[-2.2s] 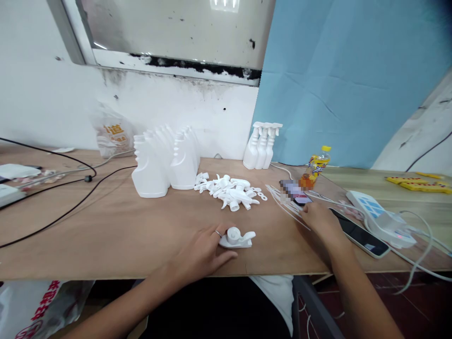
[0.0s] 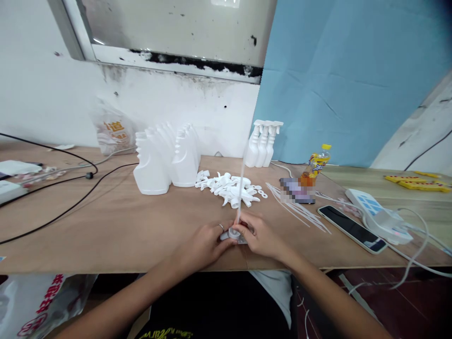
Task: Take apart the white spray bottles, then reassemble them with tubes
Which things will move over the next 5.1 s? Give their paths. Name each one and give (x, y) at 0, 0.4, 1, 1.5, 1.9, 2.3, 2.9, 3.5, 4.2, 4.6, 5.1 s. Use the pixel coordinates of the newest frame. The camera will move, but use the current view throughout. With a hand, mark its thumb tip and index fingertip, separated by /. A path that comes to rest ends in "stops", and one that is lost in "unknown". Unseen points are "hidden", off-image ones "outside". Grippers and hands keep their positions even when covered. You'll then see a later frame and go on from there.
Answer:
white trigger spray head: (234, 235) (239, 223) (297, 190) (321, 188) (298, 194) (259, 210) (261, 216) (261, 218) (261, 221) (260, 221) (295, 130)
thin white dip tube: (242, 181) (206, 198) (241, 174) (262, 182) (260, 194) hidden hidden hidden hidden hidden hidden
white plastic bottle: (150, 169) (150, 169) (160, 176) (169, 183) (187, 203) (199, 217) (202, 219) (201, 218) (203, 217) (203, 217) (248, 166)
left hand: (235, 241)/(234, 237) (233, 233)/(229, 228) unknown
right hand: (233, 226)/(238, 234) (235, 235)/(238, 223) (298, 196)/(299, 192) (329, 193)/(327, 191) (302, 198)/(299, 194) (257, 218)/(257, 201) (249, 224)/(256, 205) (248, 229)/(250, 211) (247, 229)/(248, 221) (247, 231)/(246, 221) (321, 216)/(319, 200)

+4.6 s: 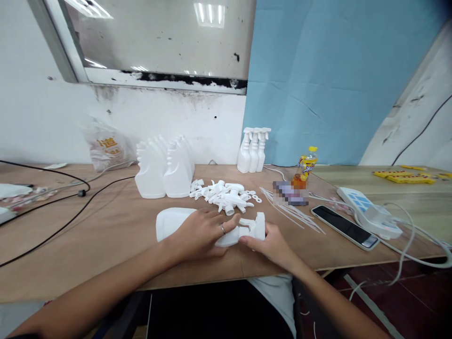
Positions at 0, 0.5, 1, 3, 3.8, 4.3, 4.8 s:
white trigger spray head: (254, 227) (279, 137) (230, 129) (239, 135) stops
white plastic bottle: (196, 228) (236, 174) (228, 156) (237, 159) stops
smartphone in pale case: (344, 227) (344, 227) (344, 227) (330, 223) (335, 222) stops
left hand: (226, 243)/(240, 218) (236, 177)/(235, 162) (233, 156)/(227, 148) unknown
right hand: (240, 238)/(239, 228) (311, 218)/(308, 202) (344, 232)/(343, 221) (334, 232)/(336, 212) (339, 232)/(334, 220) (344, 230)/(341, 213) (336, 233)/(331, 219)

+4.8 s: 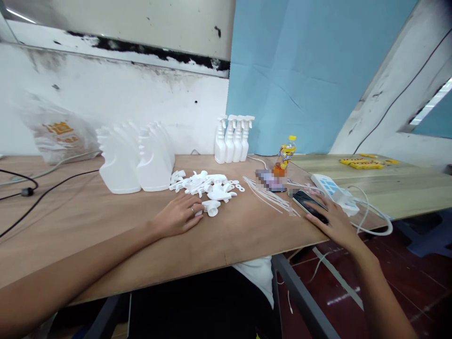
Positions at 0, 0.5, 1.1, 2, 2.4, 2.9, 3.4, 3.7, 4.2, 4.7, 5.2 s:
white trigger spray head: (210, 207) (214, 216) (212, 215) (212, 215) (211, 215) (212, 216) stops
left hand: (202, 215)/(205, 212) (204, 216)/(208, 217) (208, 224)/(207, 217) (208, 222)/(214, 211) (209, 221)/(214, 210) (209, 222)/(214, 211) (210, 223)/(216, 210) (210, 224)/(215, 212) (209, 224)/(214, 208) (210, 226)/(215, 215) (207, 226)/(213, 213)
right hand: (309, 216)/(305, 203) (315, 213)/(311, 198) (316, 213)/(316, 199) (332, 214)/(324, 214) (318, 203)/(309, 195) (332, 195)/(322, 185) (245, 191)/(245, 193) (236, 190)/(238, 195) (227, 220)/(215, 210) (226, 217)/(217, 210) (271, 205)/(270, 208)

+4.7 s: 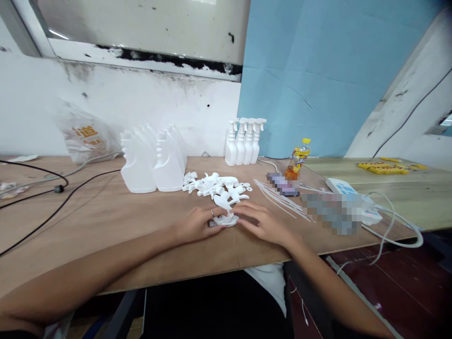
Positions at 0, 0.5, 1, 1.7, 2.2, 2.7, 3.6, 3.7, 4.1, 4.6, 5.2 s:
white trigger spray head: (225, 219) (225, 219) (226, 220) (226, 220) (225, 220) (226, 220) (227, 221) (227, 221) (224, 221) (225, 222) (236, 208)
thin white dip tube: hidden (269, 192) (271, 166) (268, 180) (243, 189) (256, 174) (247, 180) (242, 181) (230, 230) (217, 218) (204, 166)
left hand: (223, 228)/(227, 217) (219, 227)/(226, 215) (220, 228)/(228, 215) (221, 228)/(227, 218) (221, 228)/(226, 219) (221, 229)/(226, 220) (222, 229)/(227, 219) (222, 230)/(227, 220) (223, 229)/(228, 222) (224, 227)/(221, 214) (211, 192)/(207, 184)
right hand: (240, 219)/(230, 212) (284, 209)/(283, 212) (234, 200)/(235, 199) (260, 196)/(265, 200) (260, 212)/(262, 216) (249, 195)/(249, 202) (230, 209)/(230, 210) (229, 209)/(229, 210) (231, 211)/(232, 214) (228, 212)/(226, 214) (246, 213)/(237, 198)

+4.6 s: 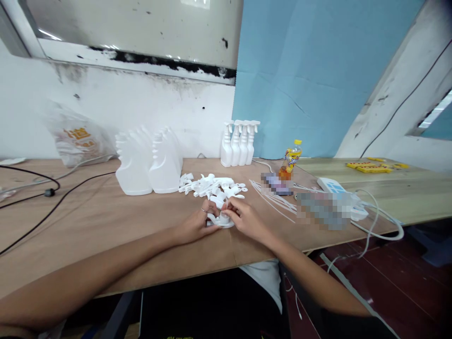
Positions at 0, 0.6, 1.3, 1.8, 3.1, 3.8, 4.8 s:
white trigger spray head: (221, 220) (232, 206) (281, 174) (294, 176) (246, 198) (247, 198) (245, 201)
thin white dip tube: (213, 217) (200, 166) (226, 177) (241, 173) hidden hidden hidden
white plastic bottle: (164, 170) (164, 170) (166, 167) (173, 174) (192, 201) (194, 205) (194, 205)
left hand: (221, 225)/(217, 213) (207, 191)/(203, 184) (177, 175)/(164, 163) (179, 184)/(181, 169) (208, 214)/(222, 201) (210, 219)/(224, 201) (210, 219)/(223, 202)
right hand: (224, 210)/(222, 212) (241, 211)/(232, 197) (279, 181)/(276, 176) (294, 182)/(290, 181) (238, 211)/(240, 194) (238, 205)/(243, 192) (233, 213)/(241, 184)

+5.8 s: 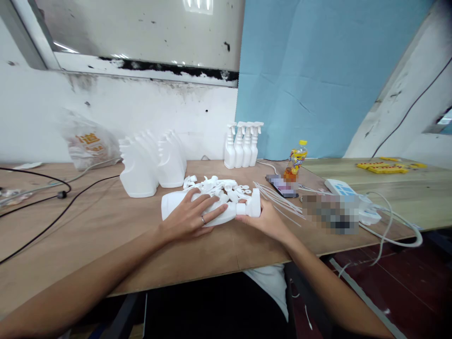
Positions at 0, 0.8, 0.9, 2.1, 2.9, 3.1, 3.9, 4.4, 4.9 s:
white trigger spray head: (250, 204) (243, 207) (243, 206) (216, 117) (225, 129) stops
white plastic bottle: (197, 208) (192, 211) (193, 210) (218, 150) (224, 154) stops
left hand: (214, 222)/(228, 205) (230, 221)/(232, 196) (231, 221)/(231, 199) (217, 151)/(210, 145) (229, 153)/(224, 151) (230, 155)/(224, 149) (224, 221)/(227, 217) (223, 220)/(229, 213) (226, 224)/(232, 209)
right hand: (236, 218)/(238, 202) (232, 219)/(232, 205) (233, 218)/(233, 204) (254, 214)/(250, 209) (247, 227)/(242, 225) (246, 227)/(242, 225) (292, 212)/(283, 208) (331, 228)/(345, 205) (347, 204)/(331, 203)

